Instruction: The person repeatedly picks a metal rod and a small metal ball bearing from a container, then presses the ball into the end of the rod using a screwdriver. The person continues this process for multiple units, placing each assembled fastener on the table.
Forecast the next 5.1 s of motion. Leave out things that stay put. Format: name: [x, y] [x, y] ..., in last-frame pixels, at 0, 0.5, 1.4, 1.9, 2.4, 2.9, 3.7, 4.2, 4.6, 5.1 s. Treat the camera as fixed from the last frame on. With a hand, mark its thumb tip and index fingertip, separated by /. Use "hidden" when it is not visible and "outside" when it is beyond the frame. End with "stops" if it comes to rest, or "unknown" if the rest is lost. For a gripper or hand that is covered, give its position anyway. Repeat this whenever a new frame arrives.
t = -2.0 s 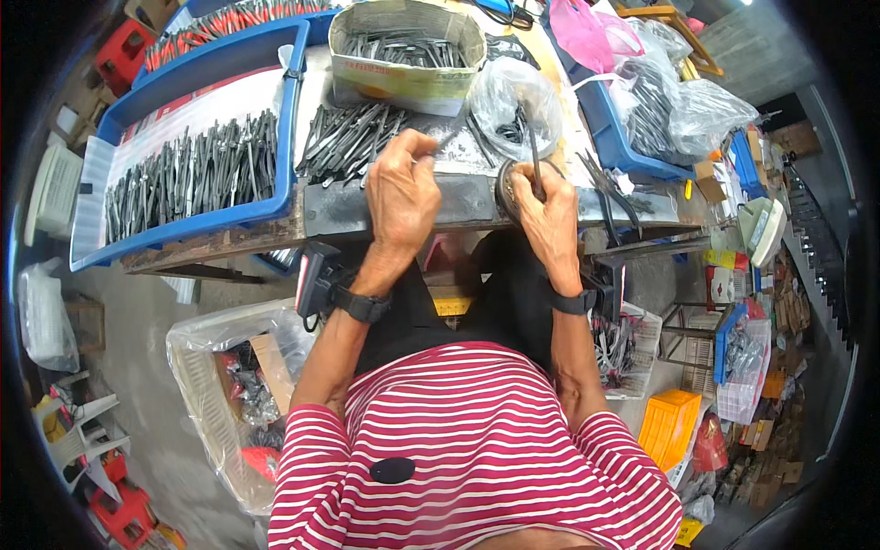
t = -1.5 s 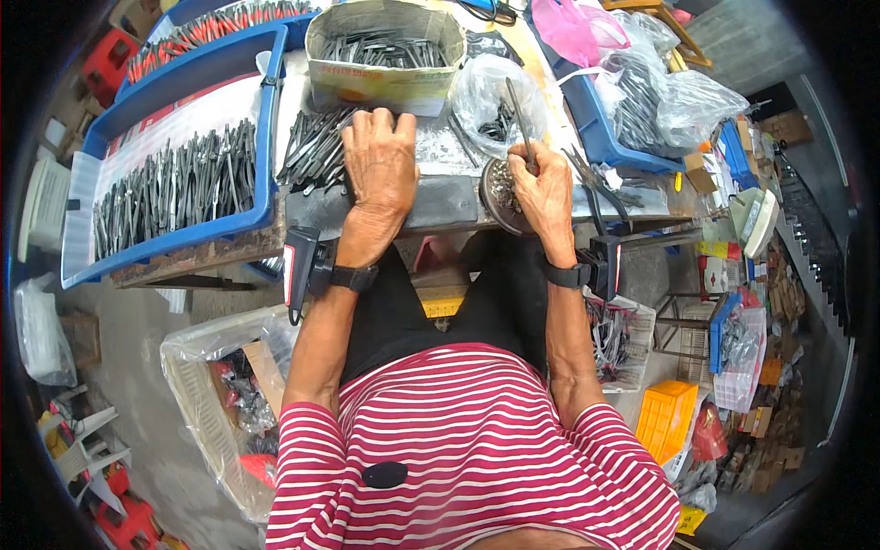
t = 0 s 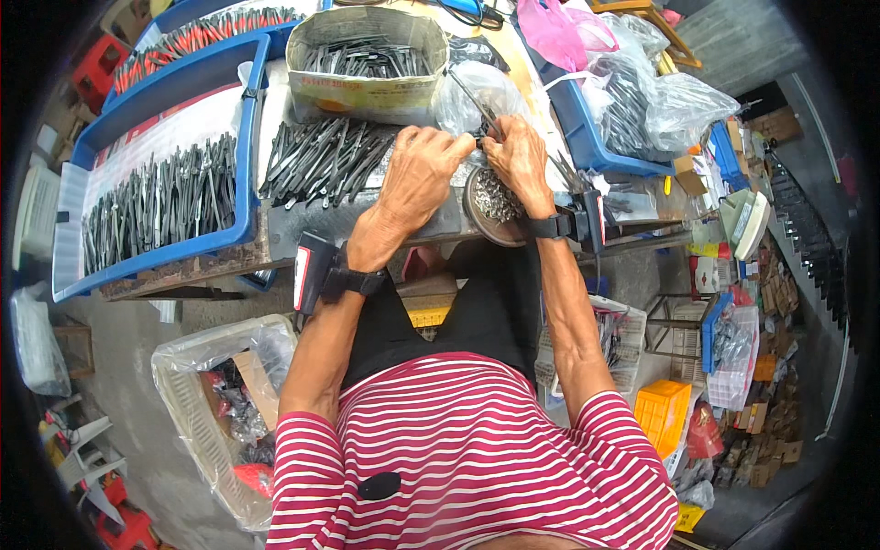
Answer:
dark-handled screwdriver: [488, 121] [520, 128] [541, 218] [537, 223] [538, 235] [543, 245] [564, 243] [508, 230] [502, 244] [519, 237]
thin dark metal rod: hidden [450, 181] [480, 247] [481, 251] [483, 257] [487, 264] [467, 238] [451, 235] [454, 241] [464, 239]
left hand: [452, 157]/[463, 151] [449, 188]/[458, 179] [476, 260]/[482, 247] [476, 264]/[482, 254] [476, 267]/[485, 260] [481, 272]/[490, 265] [461, 248]/[467, 242] [446, 245]/[450, 234] [451, 248]/[457, 239] [459, 251]/[466, 242]
right hand: [487, 137]/[497, 137] [495, 133]/[502, 130] [500, 213]/[498, 215] [495, 220]/[495, 219] [494, 229]/[498, 228] [499, 236]/[503, 235] [528, 228]/[528, 217] [497, 244]/[509, 221] [500, 247]/[504, 229] [511, 240]/[512, 232]

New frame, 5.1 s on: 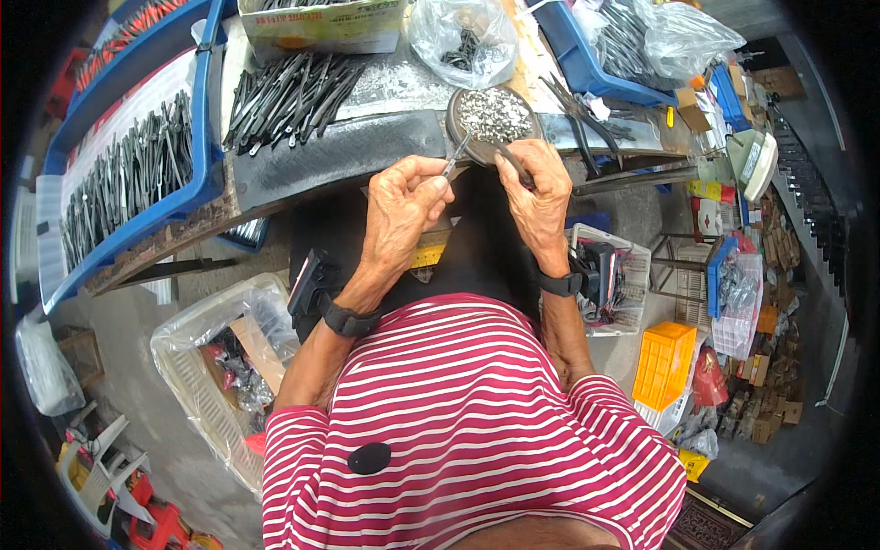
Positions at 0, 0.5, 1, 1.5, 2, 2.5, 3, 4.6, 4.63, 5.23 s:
dark-handled screwdriver: [513, 161] [539, 169] [532, 172] [530, 168] [530, 169] [534, 170] [535, 166] [549, 125] [556, 118] [567, 45]
thin dark metal rod: [450, 165] [462, 165] [461, 165] [466, 168] [466, 169] [467, 170] [470, 167] [424, 116] [423, 115] [430, 124]
left hand: [446, 179]/[453, 169] [460, 176]/[462, 165] [460, 174]/[459, 163] [463, 181]/[463, 171] [465, 182]/[466, 174] [463, 185]/[465, 179] [462, 177]/[471, 175] [422, 126]/[416, 120] [421, 126]/[416, 120] [426, 134]/[421, 128]
right hand: [504, 165]/[505, 155] [484, 162]/[483, 151] [480, 169]/[473, 155] [478, 168]/[488, 164] [478, 167]/[490, 163] [480, 170]/[495, 160] [487, 163]/[487, 153] [550, 118]/[534, 104] [555, 110]/[538, 95] [549, 32]/[525, 12]

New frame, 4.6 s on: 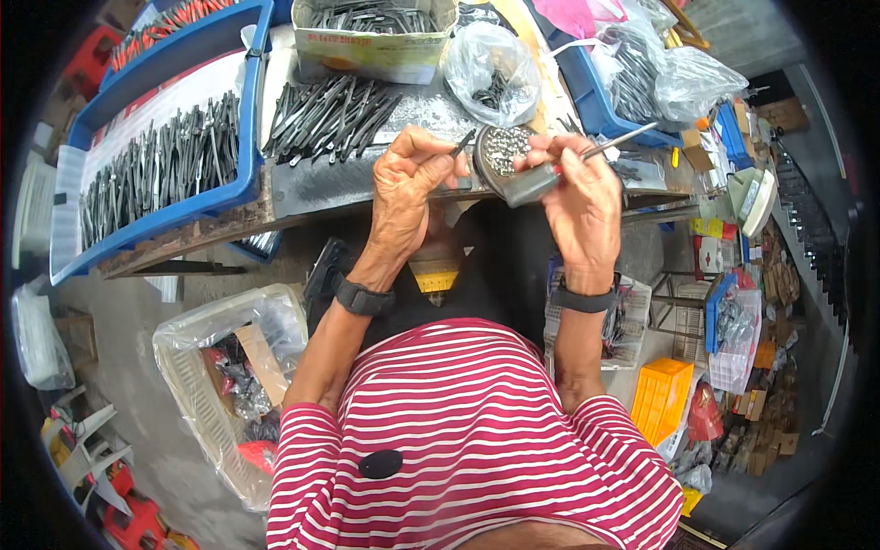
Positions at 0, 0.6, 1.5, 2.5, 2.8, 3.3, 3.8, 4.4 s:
dark-handled screwdriver: [575, 159] [593, 102] [602, 132] [556, 197] [542, 199] [535, 207] [526, 214] [554, 206]
thin dark metal rod: [458, 148] [462, 157] [462, 151] [495, 199] stops
left hand: [455, 158]/[451, 153] [458, 166]/[454, 159] [460, 159]/[461, 153] [484, 206]/[488, 199] stops
right hand: [574, 153]/[559, 138] [580, 89]/[562, 70] [577, 121]/[567, 113] [548, 211]/[550, 177] [547, 213]/[538, 170] [540, 215]/[533, 177] [528, 216]/[527, 192] [522, 197]/[525, 195]

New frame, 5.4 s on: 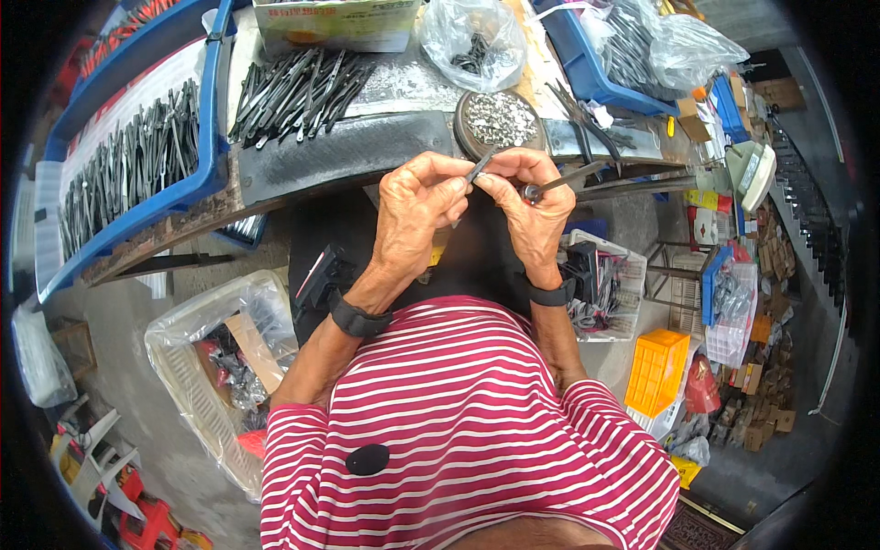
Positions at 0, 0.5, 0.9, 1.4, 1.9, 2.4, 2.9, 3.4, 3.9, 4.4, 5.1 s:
dark-handled screwdriver: [539, 190] [536, 159] [538, 150] [539, 154] [540, 155] [540, 155] [538, 156] [535, 159] [539, 156] [526, 150] [509, 153]
thin dark metal rod: [476, 170] [473, 155] [480, 140] [481, 130] [480, 132] [479, 133] [479, 137] [485, 128] [483, 139] [472, 138] [478, 147]
left hand: [465, 183]/[472, 174] [463, 165]/[471, 159] [459, 157]/[467, 146] [461, 148]/[473, 136] [461, 147]/[471, 136] [460, 149]/[466, 141] [462, 145]/[471, 137] [469, 141]/[478, 131] [472, 149]/[480, 139] [463, 150]/[470, 142] [472, 155]/[479, 145]
right hand: [483, 176]/[496, 162] [480, 160]/[497, 132] [484, 148]/[496, 121] [486, 139]/[496, 122] [486, 141]/[494, 123] [485, 142]/[494, 122] [492, 136]/[489, 125] [493, 133]/[496, 125] [496, 132]/[495, 120] [476, 143]/[482, 138] [492, 130]/[483, 157]

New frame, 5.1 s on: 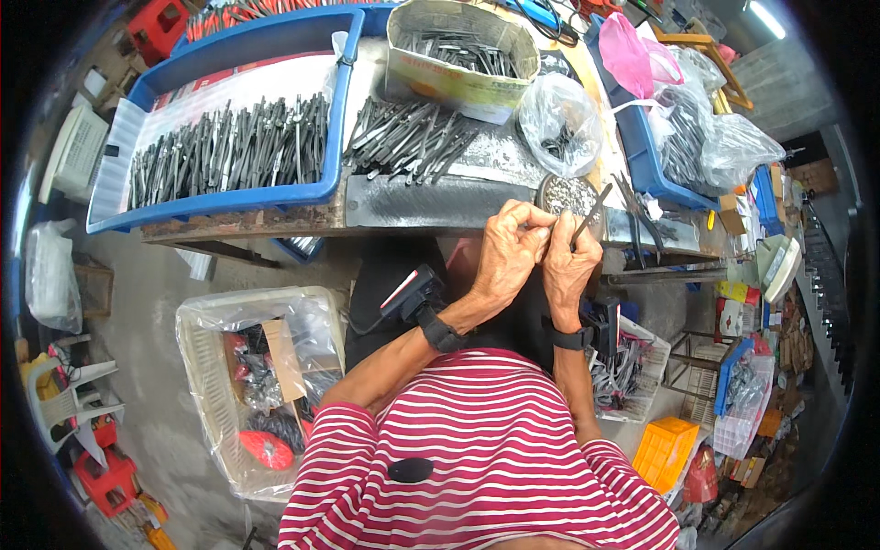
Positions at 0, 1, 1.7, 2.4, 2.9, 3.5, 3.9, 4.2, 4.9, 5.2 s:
dark-handled screwdriver: [576, 234] [586, 199] [567, 141] [585, 145] [608, 160] [611, 173] [611, 181] [611, 183] stops
left hand: [546, 230]/[554, 223] [422, 138]/[430, 127] [451, 97]/[459, 89] [466, 45]/[473, 43] [484, 61]/[468, 52] [499, 59]/[485, 54] [499, 60]/[478, 49] [509, 57]/[485, 59] [507, 62]/[481, 61] [512, 66]/[487, 64]
right hand: [567, 212]/[554, 233] [563, 201]/[560, 207] [563, 151]/[566, 149] [571, 141]/[572, 151] [588, 153]/[580, 160] [591, 166]/[584, 175] [591, 174]/[584, 181] stops

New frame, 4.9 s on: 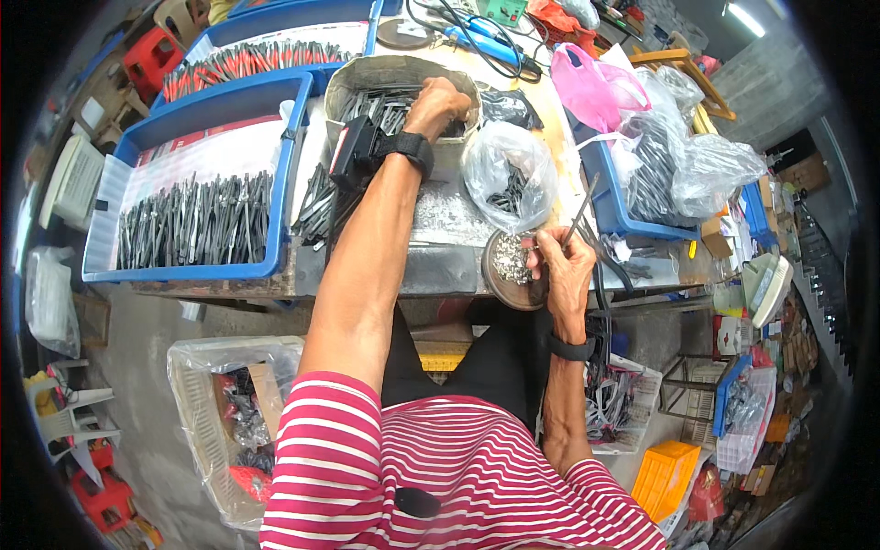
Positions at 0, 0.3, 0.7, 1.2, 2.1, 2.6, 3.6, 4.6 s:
dark-handled screwdriver: [569, 234] [569, 237] [563, 223] [558, 218] [573, 229] [575, 234] [582, 237] [571, 242]
bunch of dark metal rods: hidden hidden hidden hidden [453, 121] [450, 121] [437, 105] [438, 241]
left hand: [462, 110]/[437, 111] [466, 114]/[441, 114] [467, 113]/[454, 107] [468, 107]/[455, 109] [483, 104]/[459, 107] [478, 99]/[463, 100] [442, 72]/[437, 72] [470, 207]/[456, 192]
right hand: [544, 231]/[537, 238] [546, 228]/[538, 234] [540, 216]/[535, 225] [535, 211]/[532, 221] [549, 224]/[542, 232] [552, 229]/[545, 236] [559, 227]/[550, 234] [545, 234]/[540, 239]

